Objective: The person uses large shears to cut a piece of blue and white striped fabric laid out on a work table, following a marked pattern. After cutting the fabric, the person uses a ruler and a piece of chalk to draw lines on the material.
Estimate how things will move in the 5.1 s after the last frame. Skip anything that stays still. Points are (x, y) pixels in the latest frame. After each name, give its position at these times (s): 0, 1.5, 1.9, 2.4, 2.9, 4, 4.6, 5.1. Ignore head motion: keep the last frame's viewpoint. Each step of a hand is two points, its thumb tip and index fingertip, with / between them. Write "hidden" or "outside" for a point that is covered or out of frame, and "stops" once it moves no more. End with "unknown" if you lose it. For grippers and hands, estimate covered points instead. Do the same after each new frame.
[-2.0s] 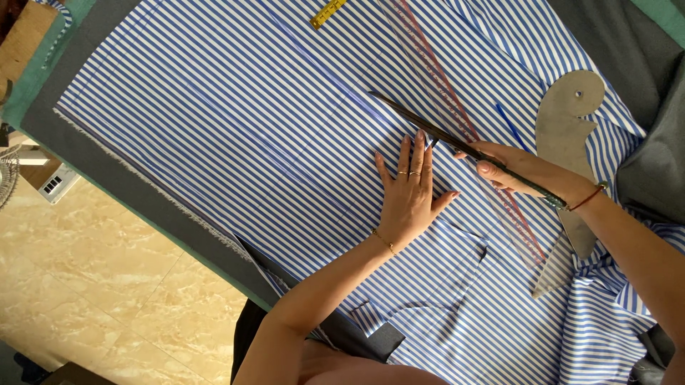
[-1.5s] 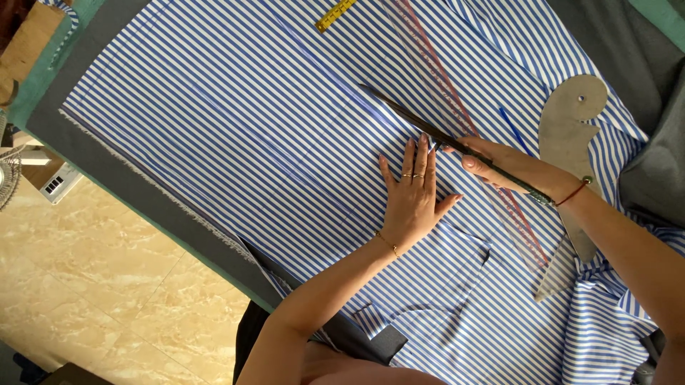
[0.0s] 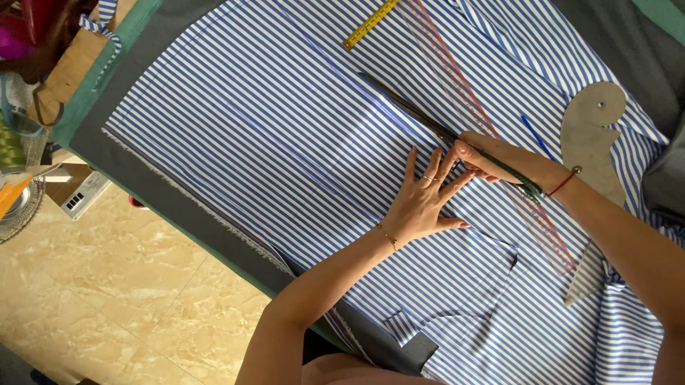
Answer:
large black shears: (455, 140) (412, 106) (399, 90) (382, 75) (367, 55) (349, 27) (377, 30) (543, 189)
left hand: (467, 231)/(473, 174) (474, 218)/(475, 168) (473, 215)/(476, 168) (475, 216)/(482, 164) (476, 217)/(483, 164) (477, 216)/(484, 163) (477, 213)/(484, 159) (438, 135)/(448, 112)
right hand: (459, 148)/(461, 161) (413, 110)/(415, 136) (399, 89)/(399, 122) (383, 72)/(385, 108) (365, 51)/(374, 89) (345, 25)/(358, 68) (380, 30)/(383, 69) (539, 203)/(515, 208)

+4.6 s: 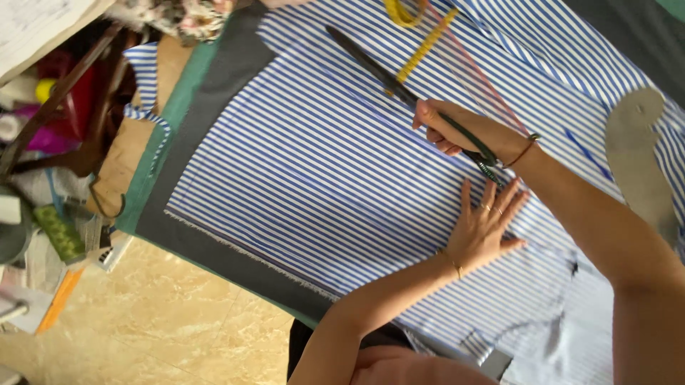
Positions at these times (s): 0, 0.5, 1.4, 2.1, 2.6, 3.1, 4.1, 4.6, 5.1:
large black shears: (415, 103) (595, 224) (554, 260) (590, 240) (577, 231) (581, 222) (569, 210) stops
large blue and white striped fabric: (430, 176) (430, 176) (441, 192) (446, 181) stops
left hand: (525, 245)/(524, 193) (475, 176)/(483, 155) (469, 74)/(485, 51) (499, 228)/(493, 190) (516, 233)/(494, 182) (520, 237)/(488, 181) stops
right hand: (422, 107)/(421, 133) (595, 240)/(568, 242) (556, 285)/(547, 267) (608, 259)/(583, 253) (597, 248)/(569, 236) (585, 242)/(557, 216) (572, 233)/(554, 202) (574, 231)/(556, 198) (567, 234)/(554, 202)

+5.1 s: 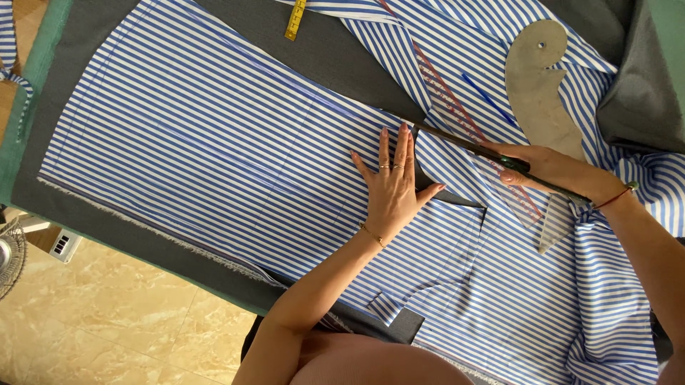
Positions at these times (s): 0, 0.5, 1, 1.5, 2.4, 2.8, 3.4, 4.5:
large black shears: (496, 157) (500, 157) (486, 151) (488, 150) (492, 151) (494, 177) (436, 286) (370, 324)
left hand: (446, 188)/(410, 134) (447, 188)/(410, 135) (447, 187)/(410, 134) (448, 186)/(411, 135) (449, 188)/(413, 135) (449, 184)/(421, 136) (380, 278)/(364, 239) (274, 291)/(272, 268)
right hand: (492, 180)/(483, 150) (496, 180)/(484, 153) (486, 174)/(470, 143) (485, 172)/(474, 145) (487, 172)/(477, 144) (499, 200)/(481, 174) (452, 304)/(426, 279) (374, 341)/(370, 320)

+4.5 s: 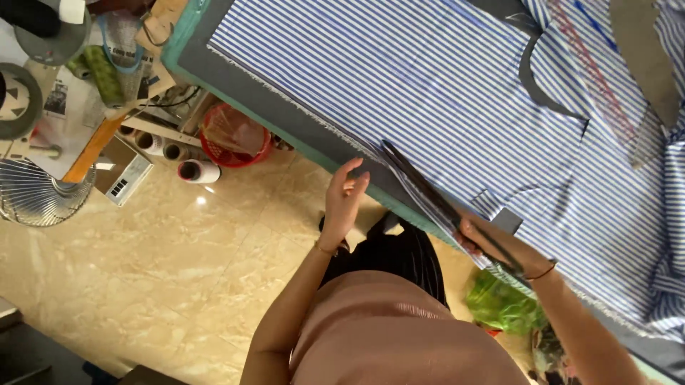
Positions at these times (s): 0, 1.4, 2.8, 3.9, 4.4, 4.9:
large black shears: (455, 217) (437, 180) (432, 175) (400, 150) (386, 144) (379, 137)
long frayed striped fabric strip: (407, 187) (398, 178) (400, 179) (399, 175) (384, 155) (384, 155)
left hand: (366, 175)/(361, 159) (360, 147)/(368, 147) (361, 148)/(368, 148) (363, 148)/(372, 147) (295, 105)/(284, 86) (286, 103)/(270, 81)
right hand: (465, 224)/(448, 222) (451, 186)/(433, 178) (444, 180)/(427, 175) (412, 155)/(396, 160) (400, 149)/(402, 167) (390, 138)/(389, 157)

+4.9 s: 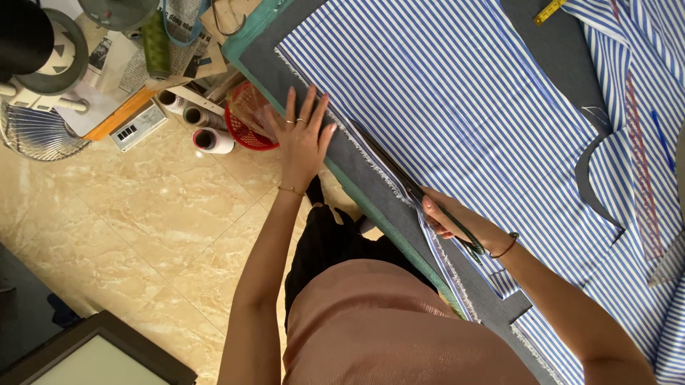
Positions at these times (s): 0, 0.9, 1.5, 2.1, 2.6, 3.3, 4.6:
large black shears: (415, 191) (387, 149) (375, 130) (366, 115) (364, 110) (349, 92) (376, 137)
left hand: (336, 124)/(328, 98) (311, 91)/(300, 61) (305, 79)/(290, 48) (300, 68)/(284, 41) (300, 69)/(283, 40) (300, 67)/(278, 35) (338, 101)/(332, 72)
right hand: (427, 200)/(417, 211) (396, 157)/(395, 175) (382, 137)/(379, 152) (371, 121)/(377, 126) (368, 114)/(372, 125) (350, 97)/(353, 115) (358, 152)/(375, 139)

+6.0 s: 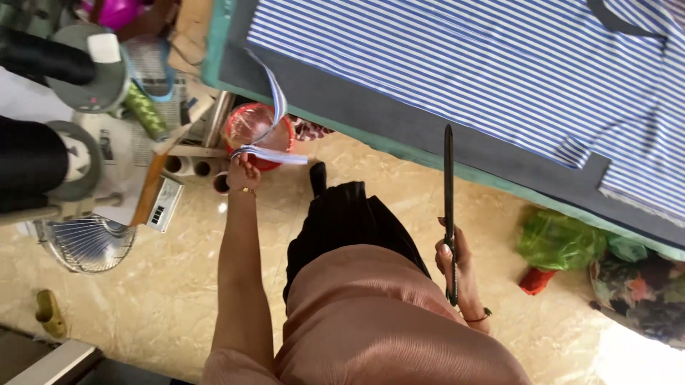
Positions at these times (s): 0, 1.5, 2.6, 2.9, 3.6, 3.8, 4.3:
large black shears: (449, 227) (396, 152) (368, 133) (373, 141) (459, 121) (551, 82) outside
small striped fabric scrap: outside outside (255, 133) hidden hidden hidden hidden
left hand: (236, 150)/(245, 150) (280, 55)/(286, 39) (256, 138)/(255, 131) (249, 117)/(252, 117) (363, 113)/(371, 99) (394, 79)/(393, 37) (406, 66)/(395, 27)
right hand: (439, 242)/(440, 221) (381, 168)/(397, 151) (354, 152)/(372, 132) (356, 162)/(377, 143) (436, 139)/(466, 125) (521, 110)/(558, 99) (649, 127)/outside

